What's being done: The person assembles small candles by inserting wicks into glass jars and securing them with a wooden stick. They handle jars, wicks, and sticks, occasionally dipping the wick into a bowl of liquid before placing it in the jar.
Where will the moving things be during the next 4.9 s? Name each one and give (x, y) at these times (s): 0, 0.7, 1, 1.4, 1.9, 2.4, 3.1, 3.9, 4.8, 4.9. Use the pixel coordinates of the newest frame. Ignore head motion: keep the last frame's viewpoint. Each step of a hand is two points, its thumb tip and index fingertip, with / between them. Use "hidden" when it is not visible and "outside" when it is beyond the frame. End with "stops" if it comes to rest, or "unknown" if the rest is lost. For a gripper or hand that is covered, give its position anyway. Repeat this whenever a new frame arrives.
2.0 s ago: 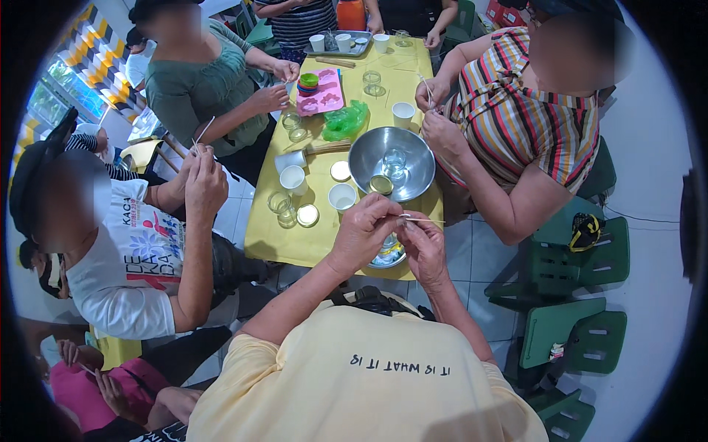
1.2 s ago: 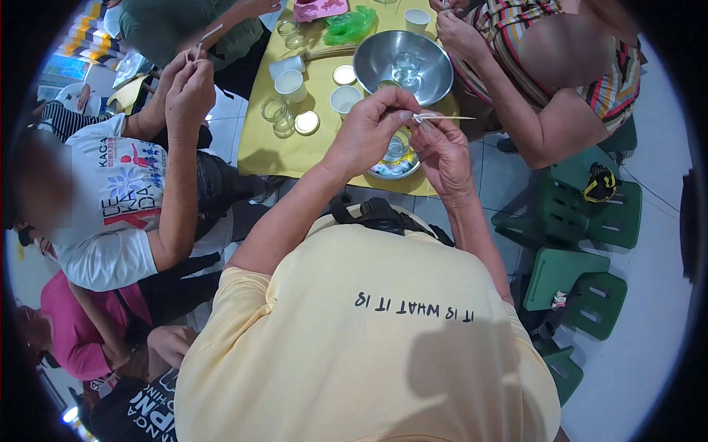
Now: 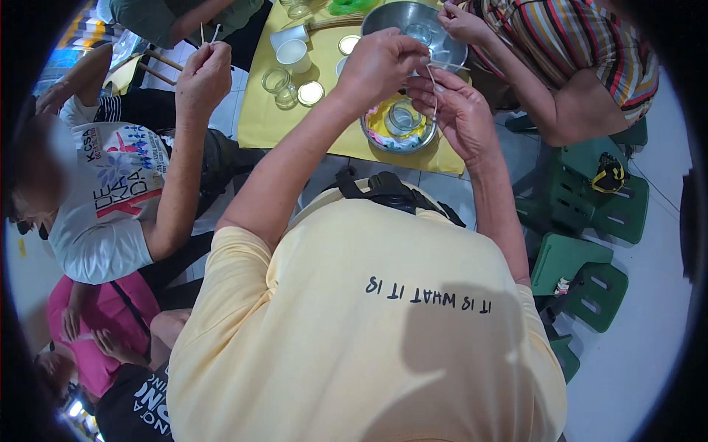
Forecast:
thin wooden stick: (445, 65) (433, 46) (425, 48) (439, 55) (443, 87) (432, 100) (429, 79) (418, 79) (436, 78) (437, 78)
white candle wick: (435, 88) (417, 72) (417, 81) (419, 81) (430, 85) (420, 102) (419, 87) hidden (423, 78) (423, 78)
left hand: (425, 60)/(423, 53) (419, 60)/(423, 64) (412, 65)/(415, 71) (402, 60)/(403, 61) (420, 85)/(417, 78) (409, 102)/(400, 98) (413, 87)/(406, 77) (393, 86)/(394, 78) (401, 81)/(400, 75) (404, 83)/(402, 76)
right hand: (437, 83)/(422, 72) (423, 80)/(416, 75) (418, 82)/(412, 76) (409, 85)/(405, 86) (419, 95)/(418, 80) (407, 102)/(403, 95) (418, 95)/(411, 90) (410, 88)/(402, 81) (427, 86)/(424, 78) (429, 87)/(426, 79)

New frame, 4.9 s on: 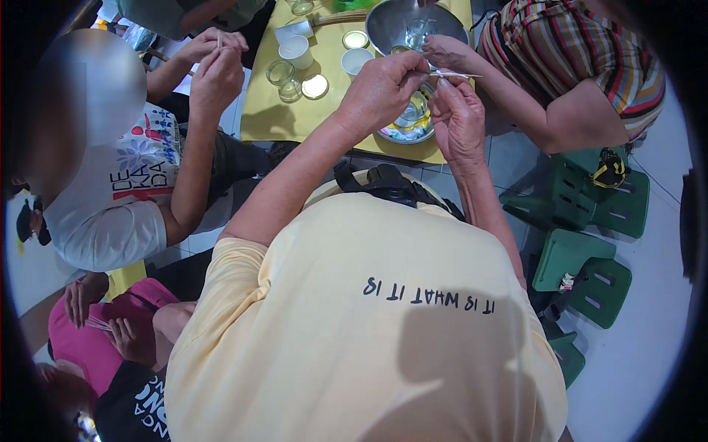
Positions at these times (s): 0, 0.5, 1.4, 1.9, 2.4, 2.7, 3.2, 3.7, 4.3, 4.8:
thin wooden stick: (451, 74) (441, 91) (425, 89) (418, 82) (422, 98) (422, 98) hidden hidden hidden (417, 109)
white candle wick: (439, 74) (437, 95) hidden hidden (415, 108) (415, 109) hidden hidden (415, 112) (420, 106)
left hand: (421, 77)/(419, 71) (432, 94)/(429, 87) (416, 103)/(401, 99) (410, 84)/(406, 82) (415, 101)/(414, 95) (415, 101)/(414, 94) (411, 108)/(411, 107) (416, 114)/(418, 109) (411, 111)/(416, 104) (415, 105)/(418, 109)
right hand: (444, 82)/(441, 75) (435, 99)/(430, 99) (418, 114)/(411, 106) (448, 115)/(443, 107) (440, 131)/(438, 123) (436, 130)/(435, 121) (435, 117)/(443, 103) (428, 122)/(430, 111) (423, 115)/(422, 107) (428, 109)/(429, 106)

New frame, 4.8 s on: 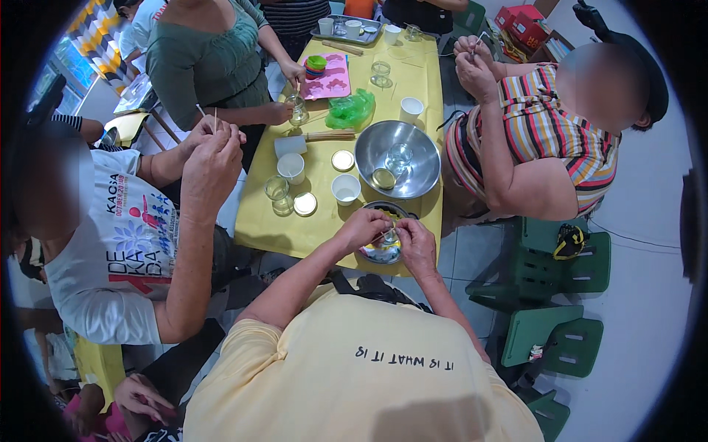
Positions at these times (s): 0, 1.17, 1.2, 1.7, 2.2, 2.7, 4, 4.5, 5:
thin wooden stick: (389, 230) (395, 198) (397, 190) (395, 197) (403, 186) (398, 189) (400, 199) (398, 209) (394, 213)
white candle wick: (393, 227) (419, 203) (422, 196) (422, 198) (421, 198) (412, 213) (407, 215) (403, 220) (400, 228)
left hand: (388, 226)/(391, 229) (416, 200)/(416, 187) (416, 199)/(416, 186) (419, 201)/(420, 191) (412, 195)/(418, 186) (411, 195)/(417, 189) (407, 205)/(412, 201) (373, 229)/(381, 212) (393, 244)/(395, 209)
right hand: (399, 230)/(400, 227) (431, 202)/(436, 197) (429, 203)/(435, 198) (430, 204)/(434, 199) (432, 205)/(435, 197) (431, 205)/(436, 198) (419, 213)/(420, 204) (414, 227)/(415, 221) (410, 231)/(412, 225)

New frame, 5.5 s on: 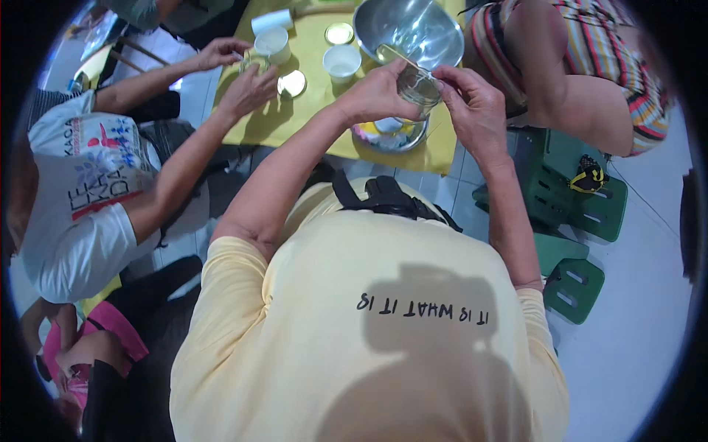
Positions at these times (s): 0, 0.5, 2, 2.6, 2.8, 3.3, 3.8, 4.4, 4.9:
thin wooden stick: (407, 61) hidden hidden (396, 90) (393, 88) (393, 83) (409, 93) (412, 84) (415, 84)
white candle wick: (420, 80) hidden hidden (405, 107) (404, 103) (404, 100) (411, 98) (413, 91) (415, 91)
small clear glass jar: (419, 87) outside outside (395, 115) (393, 110) (392, 116) stops
left hand: (419, 115)/(417, 70) outside (500, 0)/outside (392, 126)/(399, 89) (390, 123)/(395, 89) (386, 133)/(389, 93) (393, 110)/(401, 87) (401, 80)/(418, 74) (407, 85)/(415, 75)

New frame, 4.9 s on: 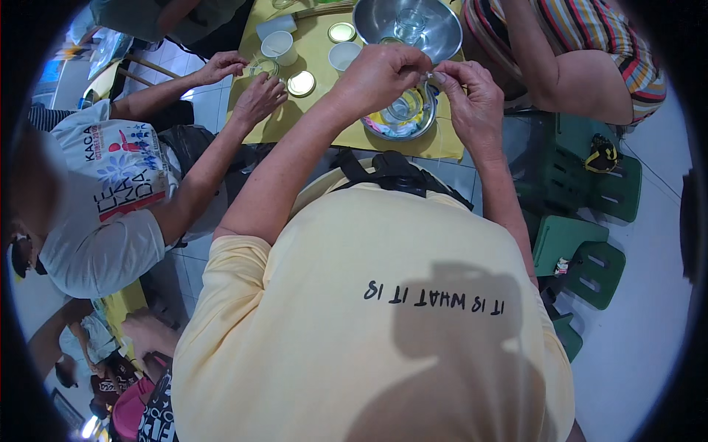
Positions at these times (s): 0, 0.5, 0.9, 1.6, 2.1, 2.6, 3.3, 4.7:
thin wooden stick: (426, 73) (424, 73) (427, 73) (396, 56) (378, 52) (422, 51) (411, 60) hidden
white candle wick: (427, 80) (428, 77) (431, 77) (411, 67) (390, 68) (421, 79) (421, 75) (415, 96)
left hand: (419, 74)/(425, 64) (422, 75)/(424, 67) (423, 76)/(424, 70) (405, 69)/(407, 60) (390, 61)/(394, 60) (428, 57)/(428, 64) (406, 48)/(407, 48) (408, 88)/(414, 80)
right hand: (439, 77)/(440, 71) (439, 78)/(441, 73) (442, 80)/(443, 73) (421, 71)/(423, 65) (403, 71)/(405, 65) (440, 71)/(439, 61) (432, 68)/(429, 56) (423, 90)/(417, 84)

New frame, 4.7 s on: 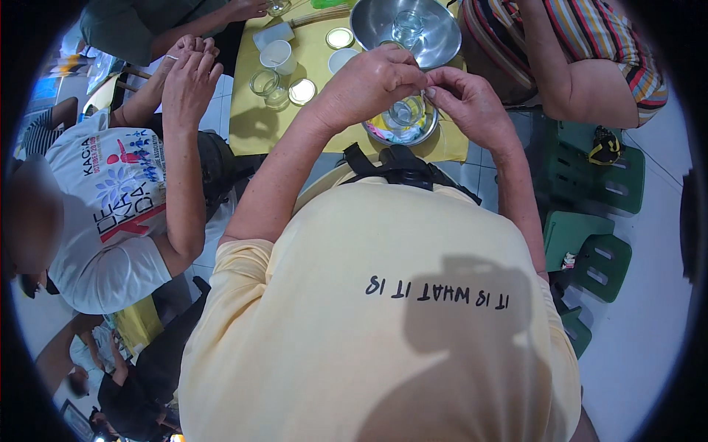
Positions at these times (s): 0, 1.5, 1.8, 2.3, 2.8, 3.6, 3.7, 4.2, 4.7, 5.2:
thin wooden stick: hidden hidden hidden (431, 55) (434, 42) (439, 41) (443, 40) (459, 35) (465, 19) (456, 17)
white candle wick: (423, 97) (424, 87) (428, 84) (431, 69) (415, 56) (423, 49) (428, 45) (426, 49) (440, 50) (434, 41)
left hand: (415, 89)/(421, 81) (414, 82)/(426, 78) (418, 80)/(427, 72) (425, 55)/(431, 50) (431, 43)/(435, 41) (416, 42)/(427, 35) (418, 39)/(427, 31) (430, 31)/(431, 24) (439, 24)/(443, 21) (425, 29)/(430, 14)
right hand: (430, 91)/(424, 85) (432, 80)/(427, 76) (432, 72)/(425, 76) (443, 53)/(433, 52) (447, 42)/(438, 42) (457, 39)/(463, 39) (458, 41)/(466, 41) (450, 41)/(447, 42) (453, 34)/(450, 33) (450, 35)/(446, 27)

